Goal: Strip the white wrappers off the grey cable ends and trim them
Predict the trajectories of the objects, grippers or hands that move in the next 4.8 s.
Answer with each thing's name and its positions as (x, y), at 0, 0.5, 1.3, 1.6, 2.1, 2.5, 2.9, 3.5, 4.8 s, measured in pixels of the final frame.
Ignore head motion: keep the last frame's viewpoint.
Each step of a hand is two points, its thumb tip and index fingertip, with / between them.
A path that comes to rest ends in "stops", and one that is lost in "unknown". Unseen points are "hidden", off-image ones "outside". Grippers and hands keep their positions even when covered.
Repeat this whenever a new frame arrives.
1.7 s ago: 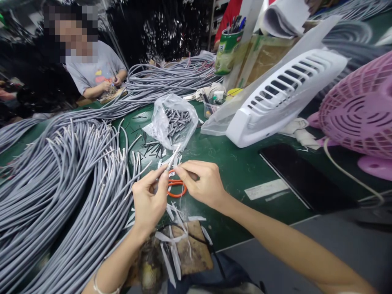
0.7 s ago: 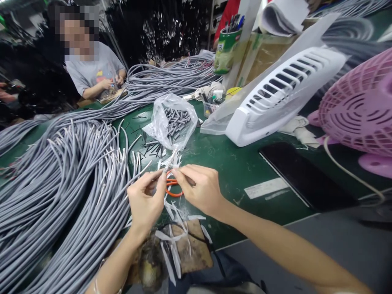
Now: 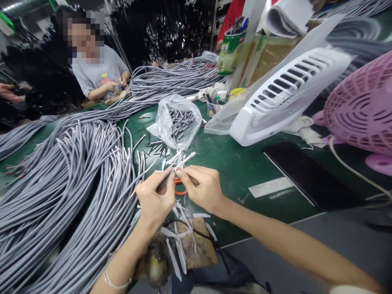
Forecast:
grey cable: (168, 176) (170, 176) (158, 171) (163, 174) (164, 174) (169, 175) (154, 173) (165, 175) (166, 172)
thin dark pick tool: (192, 179) (193, 174) (190, 174) (190, 175) (191, 176) (192, 173) (195, 174) (195, 168) (211, 157)
white wrapper strip: (186, 159) (182, 159) (173, 158) (177, 159) (178, 158) (185, 159) (169, 157) (178, 155) (182, 153)
left hand: (172, 175)/(176, 170) (173, 177)/(176, 170) (167, 167)/(166, 167) (169, 170)/(169, 170) (168, 171)/(169, 170) (172, 174)/(175, 171) (162, 167)/(166, 172) (171, 173)/(170, 163) (172, 171)/(173, 172)
right hand: (179, 170)/(183, 183) (179, 169)/(183, 183) (182, 162)/(183, 172) (178, 166)/(179, 175) (179, 167)/(185, 180) (177, 168)/(184, 185) (182, 165)/(183, 173) (178, 165)/(180, 165) (197, 150)/(190, 150)

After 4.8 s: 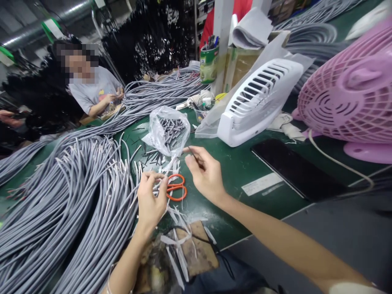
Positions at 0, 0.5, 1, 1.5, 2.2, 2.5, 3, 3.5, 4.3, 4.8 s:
grey cable: (160, 180) (159, 182) (159, 184) (154, 182) (156, 183) (159, 186) (158, 183) (166, 189) (168, 190) (162, 181)
thin dark pick tool: (198, 163) (183, 186) (185, 182) (186, 179) (188, 179) (188, 182) (183, 177) hidden hidden (185, 183)
white wrapper strip: (173, 161) (169, 167) (168, 167) (168, 168) (169, 168) (176, 168) (171, 167) (176, 171) (186, 175) (171, 166)
left hand: (166, 179)/(167, 179) (164, 180)/(164, 179) (163, 180)/(166, 185) (161, 180)/(163, 181) (161, 182)/(162, 181) (164, 182)/(167, 182) (164, 179)/(165, 178) (172, 183)/(167, 200) (174, 187)/(175, 189) (164, 178)/(166, 191)
right hand: (184, 157)/(179, 157) (172, 179)/(173, 190) (172, 195)/(171, 202) (173, 170)/(173, 174) (176, 170)/(175, 174) (171, 177)/(172, 181) (163, 180)/(170, 178) (168, 186)/(167, 182) (177, 156)/(185, 164) (169, 180)/(165, 177)

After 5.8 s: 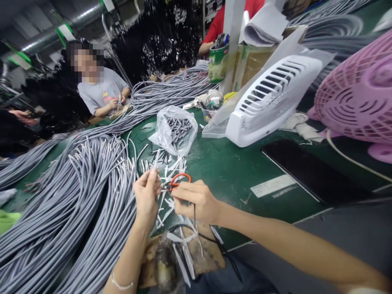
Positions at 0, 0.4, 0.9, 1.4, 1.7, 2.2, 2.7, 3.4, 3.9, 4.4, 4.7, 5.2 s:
grey cable: (151, 176) (172, 180) (148, 177) (167, 186) (167, 186) (168, 188) (170, 185) (164, 186) (165, 184) (166, 186) (167, 188) (167, 179)
thin dark pick tool: (194, 212) (203, 172) (206, 177) (216, 192) (211, 189) (204, 186) (198, 183) (200, 177) (202, 173) (198, 177) (196, 176) (193, 192)
white wrapper strip: (157, 158) (181, 167) (161, 169) (181, 177) (187, 175) (188, 175) (186, 172) (182, 169) (178, 171) (183, 170) (183, 169) (178, 168)
left hand: (155, 168)/(156, 173) (173, 182)/(175, 177) (148, 175)/(151, 177) (170, 185)/(172, 186) (166, 186)/(166, 192) (169, 187)/(171, 191) (169, 187)/(171, 191) (167, 184)/(169, 186) (167, 183)/(170, 183) (168, 185)/(171, 190) (172, 185)/(173, 185) (168, 181)/(177, 177)
right hand: (178, 198)/(172, 205) (185, 166)/(180, 161) (188, 166)/(187, 173) (193, 170)/(188, 171) (186, 176)/(190, 167) (182, 178)/(188, 181) (183, 174)/(186, 183) (179, 173)/(184, 185) (186, 166)/(191, 178) (181, 172)/(186, 180) (177, 172)/(185, 184) (191, 165)/(196, 179)

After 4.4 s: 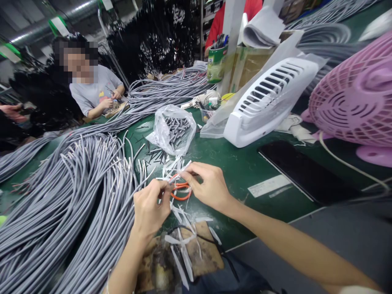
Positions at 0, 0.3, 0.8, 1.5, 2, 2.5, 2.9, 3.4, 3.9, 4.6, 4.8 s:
grey cable: (165, 186) (165, 189) (165, 179) (170, 180) (169, 188) (167, 189) (169, 187) (166, 183) (170, 186) (165, 179) (172, 180)
thin dark pick tool: (197, 177) (195, 177) (192, 192) (187, 221) (192, 197) (193, 194) (199, 197) (198, 180) (195, 182) (192, 178) (193, 177)
white wrapper strip: (182, 170) (183, 169) (177, 168) (183, 167) (174, 169) (179, 171) (176, 169) (179, 170) (184, 170) (176, 163) (184, 165)
left hand: (167, 185)/(170, 191) (170, 186)/(172, 185) (166, 181)/(175, 177) (170, 181)/(176, 175) (164, 179)/(166, 183) (138, 173)/(138, 172) (174, 189)/(174, 180) (172, 186)/(172, 177) (176, 189)/(178, 180) (173, 184)/(170, 168) (179, 187)/(176, 172)
right hand: (180, 172)/(184, 180) (176, 172)/(184, 184) (191, 164)/(195, 179) (176, 202)/(169, 211) (176, 184)/(172, 190) (178, 181)/(174, 188) (180, 183)/(174, 185) (183, 173)/(186, 174) (177, 177)/(183, 182) (173, 188)/(177, 165) (174, 179)/(174, 179)

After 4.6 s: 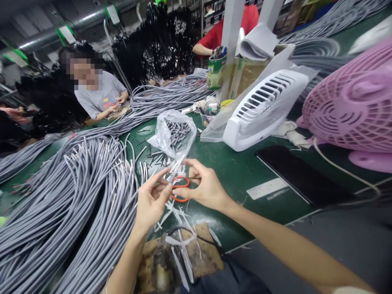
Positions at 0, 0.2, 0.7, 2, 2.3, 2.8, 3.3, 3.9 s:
grey cable: (167, 180) (174, 181) (168, 187) (154, 190) (162, 189) (156, 180) (161, 189) (165, 184)
thin dark pick tool: (194, 179) (194, 178) (190, 185) (190, 161) (180, 178) (198, 160) (195, 172) (194, 179)
white wrapper strip: (178, 164) (186, 167) (180, 173) (171, 171) (167, 168) (172, 169) (171, 178) (177, 170)
left hand: (175, 185)/(172, 170) (180, 187)/(178, 173) (180, 184)/(179, 177) (143, 173)/(148, 181) (149, 172)/(151, 184) (162, 178)/(162, 174) (157, 172)/(162, 184) (171, 181)/(172, 179)
right hand: (175, 188)/(179, 167) (176, 180)/(176, 180) (180, 187)/(185, 195) (179, 158)/(177, 160) (165, 178)/(164, 183) (181, 160)/(178, 163) (178, 172)/(178, 173) (177, 174)/(182, 180)

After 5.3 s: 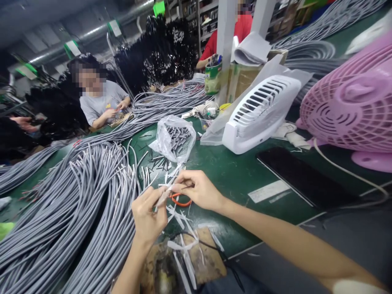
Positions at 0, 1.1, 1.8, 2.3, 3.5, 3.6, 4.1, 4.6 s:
grey cable: (164, 196) (158, 187) (172, 191) (155, 185) (153, 187) (153, 188) (160, 186) (169, 185)
orange-handled scissors: (179, 197) (179, 197) (179, 197) (177, 194) (176, 182) (176, 181) (184, 170) (185, 177)
thin dark pick tool: (187, 185) (190, 183) hidden hidden hidden hidden (187, 217) (187, 217)
white wrapper strip: (176, 179) (170, 184) (178, 181) (168, 189) (167, 172) (168, 167) (189, 179) (194, 192)
left hand: (164, 195)/(171, 190) (160, 180)/(166, 184) (174, 194)/(181, 192) (160, 179)/(161, 186) (157, 183)/(159, 194) (157, 183)/(161, 195) (164, 185)/(165, 184) (173, 183)/(171, 176)
right hand: (167, 187)/(173, 192) (177, 187)/(180, 186) (179, 175)/(184, 183) (177, 203)/(180, 207) (171, 182)/(173, 178) (173, 180)/(176, 178) (169, 177)/(181, 177) (169, 184)/(179, 181)

